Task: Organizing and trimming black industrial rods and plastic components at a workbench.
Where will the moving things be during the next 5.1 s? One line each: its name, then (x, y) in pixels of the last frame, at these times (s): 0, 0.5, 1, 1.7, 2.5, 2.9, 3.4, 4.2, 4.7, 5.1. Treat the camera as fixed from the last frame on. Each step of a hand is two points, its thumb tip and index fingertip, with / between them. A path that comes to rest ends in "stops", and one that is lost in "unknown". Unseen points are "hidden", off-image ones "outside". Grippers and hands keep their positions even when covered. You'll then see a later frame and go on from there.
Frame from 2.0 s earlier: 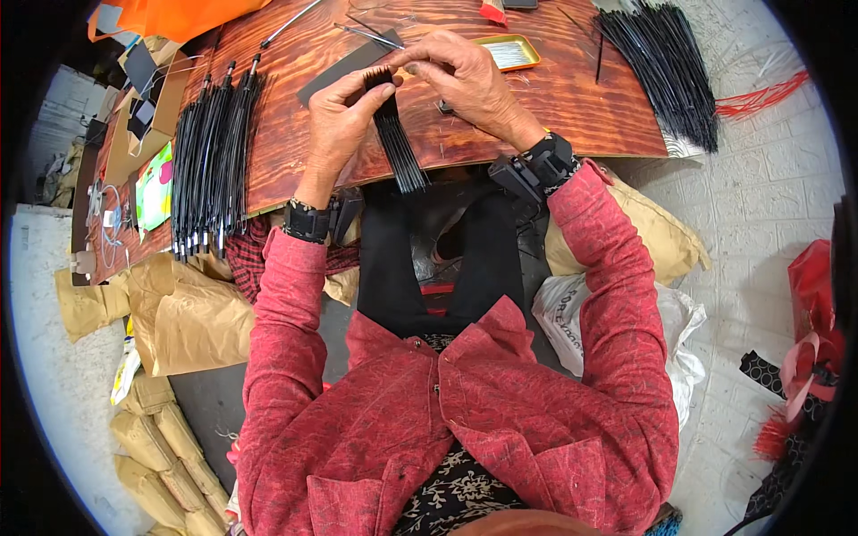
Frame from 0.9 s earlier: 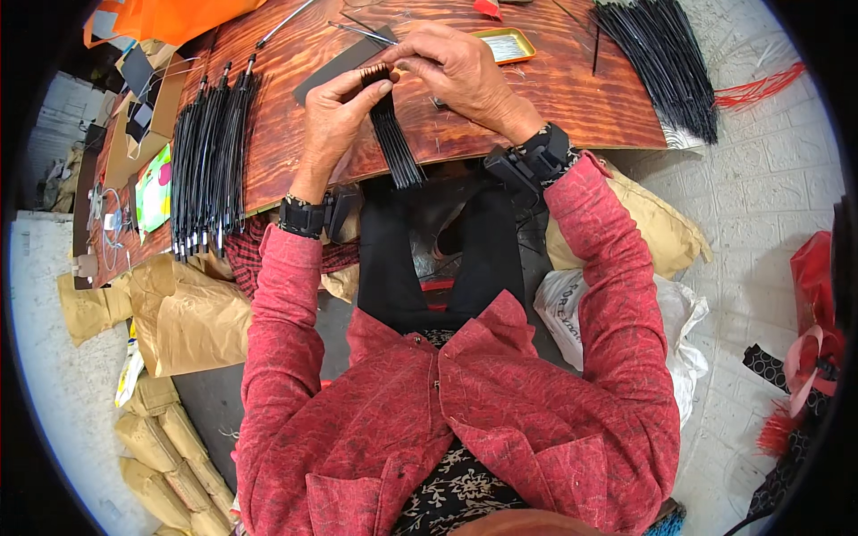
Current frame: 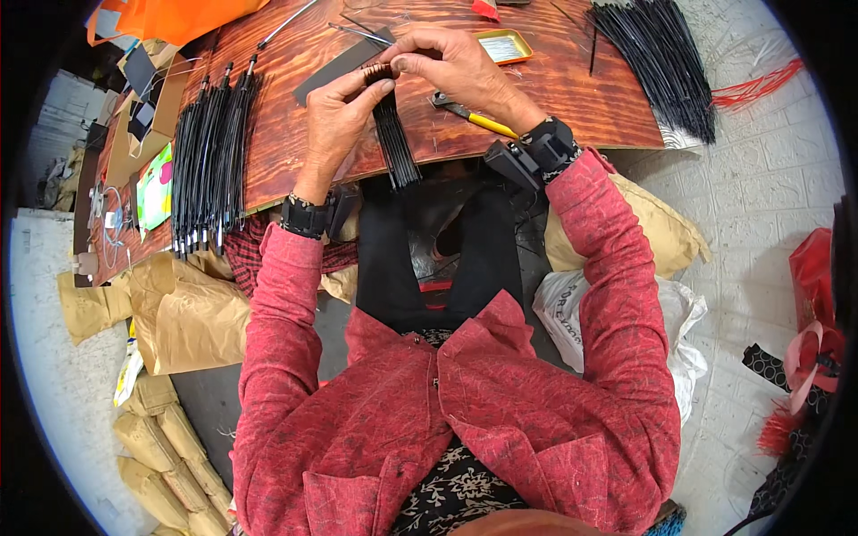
bundle of black umbrella ribs: (391, 127) (392, 128) (393, 127) (394, 126) (399, 135) (389, 130) (389, 136) (398, 146) (389, 139) (390, 137)
yellow-handled cutting pliers: (477, 117) (477, 117) (477, 117) (477, 117) (477, 117) (480, 112) (562, 106) stops
right hand: (397, 63)/(390, 58) (398, 65)/(391, 59) (404, 66)/(390, 59) (395, 66)/(389, 59) (377, 68)/(378, 55) (493, 130)/(497, 110) (492, 123)/(489, 111) (377, 110)/(372, 101) (407, 207)/(404, 189) (403, 203)/(396, 204)

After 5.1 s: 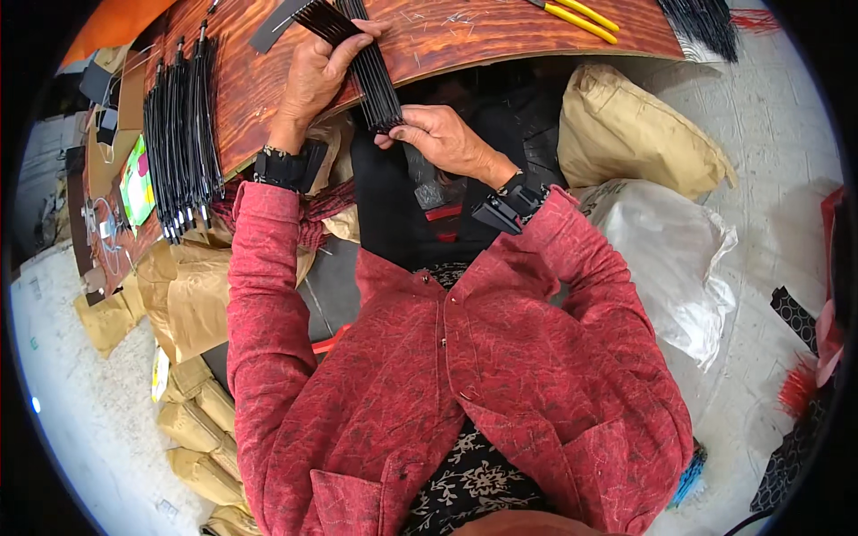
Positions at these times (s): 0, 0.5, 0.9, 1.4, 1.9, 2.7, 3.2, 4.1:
bundle of black umbrella ribs: (366, 64) (372, 97) (376, 117) (380, 145) (380, 168) (395, 198) (391, 202) (386, 205)
left hand: (360, 34)/(377, 30) (355, 74)/(384, 60) (385, 154)/(399, 82) (390, 134)/(399, 112) (389, 147)/(403, 135) (407, 195)/(418, 184) stops
right hand: (393, 133)/(385, 136) (390, 167)/(384, 168) (394, 194)/(385, 191) (402, 225)/(382, 216) (413, 219)/(404, 199) (389, 98)/(393, 110) (392, 98)/(381, 104) (394, 98)/(398, 112)

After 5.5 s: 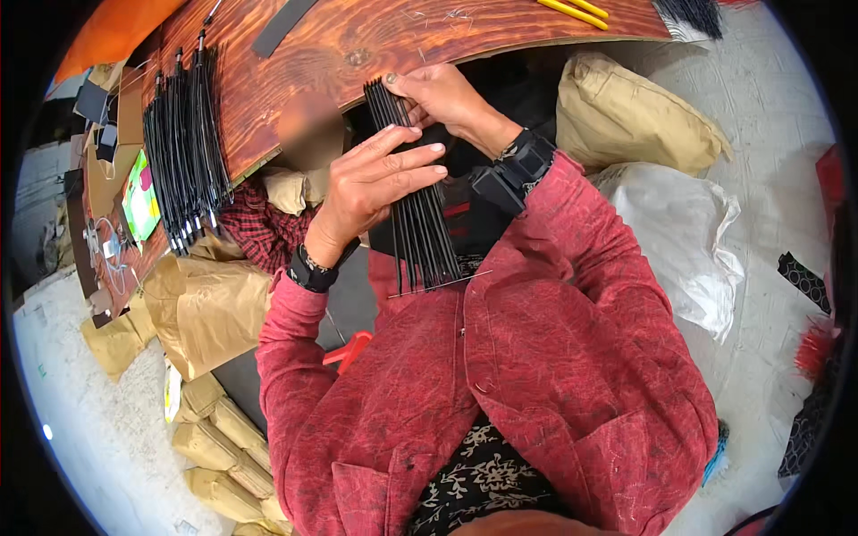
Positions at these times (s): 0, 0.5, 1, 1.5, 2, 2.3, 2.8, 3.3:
right hand: (385, 77)/(389, 100) (385, 83)/(396, 103) (388, 88)/(402, 108) (388, 84)/(400, 108) outside outside outside (443, 69)/(411, 61)

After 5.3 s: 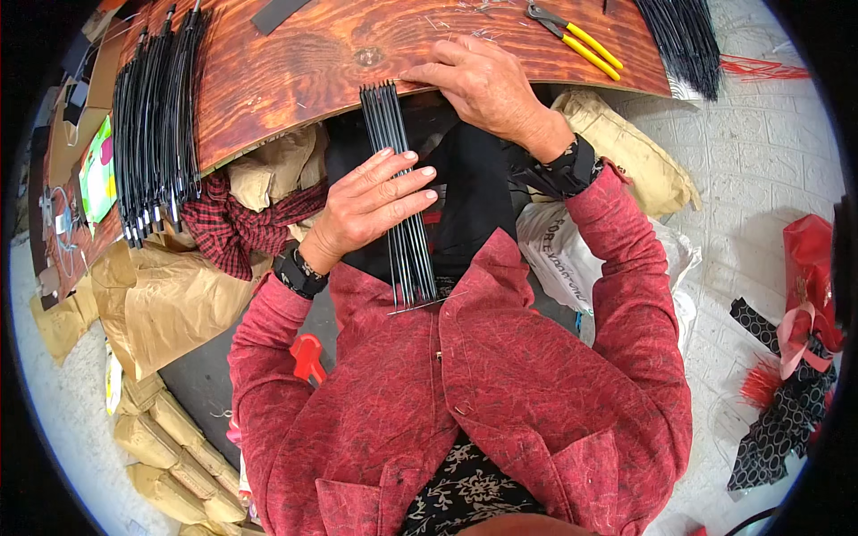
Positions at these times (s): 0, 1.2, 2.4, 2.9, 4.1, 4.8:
left hand: (410, 206)/(429, 192) (409, 210)/(427, 193) (407, 210)/(425, 195) (405, 209)/(427, 194) (393, 203)/(427, 195) (393, 207)/(420, 194)
right hand: (441, 83)/(416, 71) (424, 76)/(417, 70) (417, 75)/(402, 67) (410, 89)/(378, 76) (406, 82)/(368, 73) (404, 79)/(370, 71)

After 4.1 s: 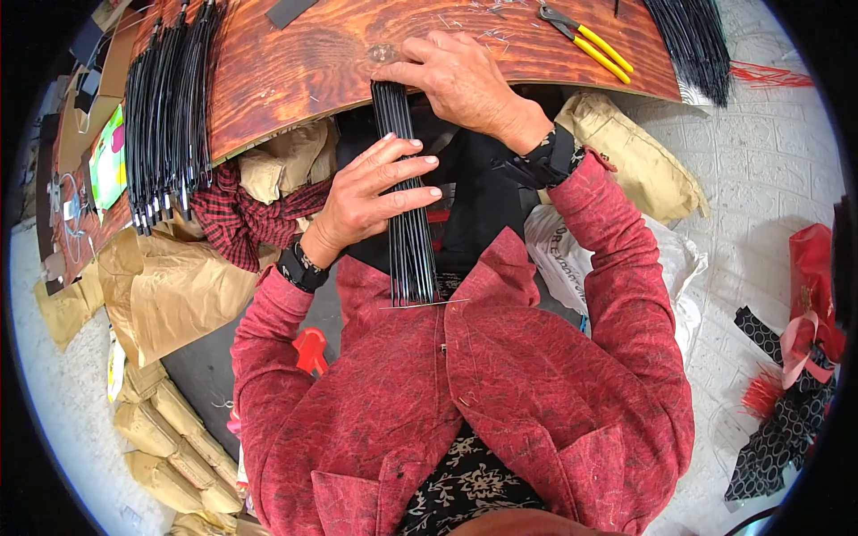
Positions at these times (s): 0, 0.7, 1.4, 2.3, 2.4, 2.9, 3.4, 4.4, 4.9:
bundle of black umbrella ribs: (405, 196) (399, 193) (397, 192) (383, 192) (385, 191) (386, 190) (389, 188) stops
left hand: (403, 198)/(436, 191) (403, 202)/(430, 190) (404, 199)/(429, 190) (399, 191)/(416, 181) (400, 193)/(415, 181) (402, 194)/(416, 183) (402, 194)/(416, 184) (399, 187)/(414, 178) (393, 181)/(412, 177)
right hand: (419, 79)/(381, 69) (417, 76)/(384, 67) (414, 80)/(385, 70) (410, 76)/(381, 70) (410, 77)/(383, 69) (419, 74)/(387, 66) (424, 78)/(395, 62) (421, 76)/(383, 61) (424, 67)/(404, 52)

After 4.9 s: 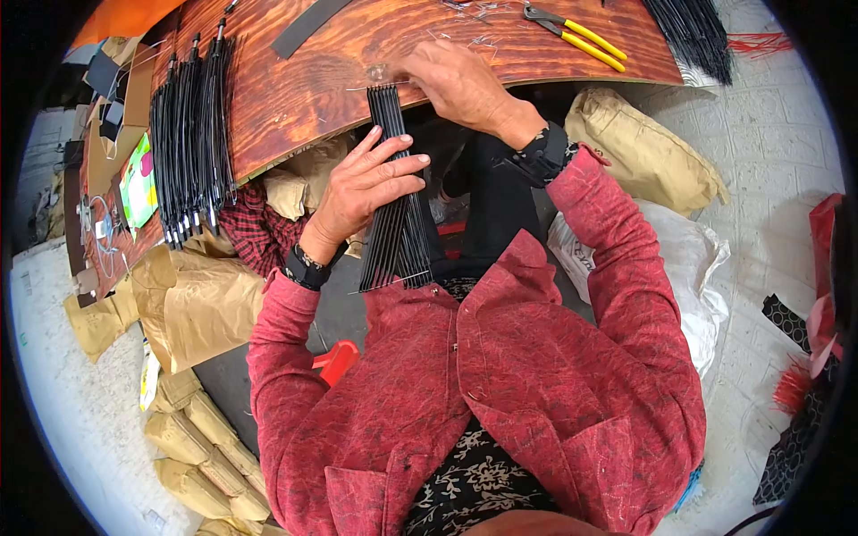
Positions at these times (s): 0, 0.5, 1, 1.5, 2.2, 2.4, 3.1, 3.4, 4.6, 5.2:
bundle of black umbrella ribs: (394, 190) (376, 166) (362, 87) (405, 137) (422, 143) (431, 141) (441, 161) (427, 146) (534, 72) (526, 73)
thin metal wire: (375, 87) (356, 73) (398, 140) (450, 229) (468, 234) (470, 246) (486, 251) (473, 241) (523, 170) (535, 163)
left hand: (400, 189)/(418, 184) (380, 145)/(396, 138) (388, 111)/(399, 87) (431, 169)/(442, 137) (355, 68)/(367, 57) (351, 66)/(356, 65) (424, 69)/(443, 74) (399, 49)/(420, 56) (399, 15)/(404, 9) outside
right hand: (419, 80)/(398, 68) (424, 71)/(408, 55) (373, 132)/(334, 48) (357, 114)/(346, 108) (383, 97)/(381, 100) (391, 96)/(384, 101) (396, 103)/(385, 106) (412, 90)/(392, 115) (527, 21)/(515, 34) (521, 29)/(505, 44)

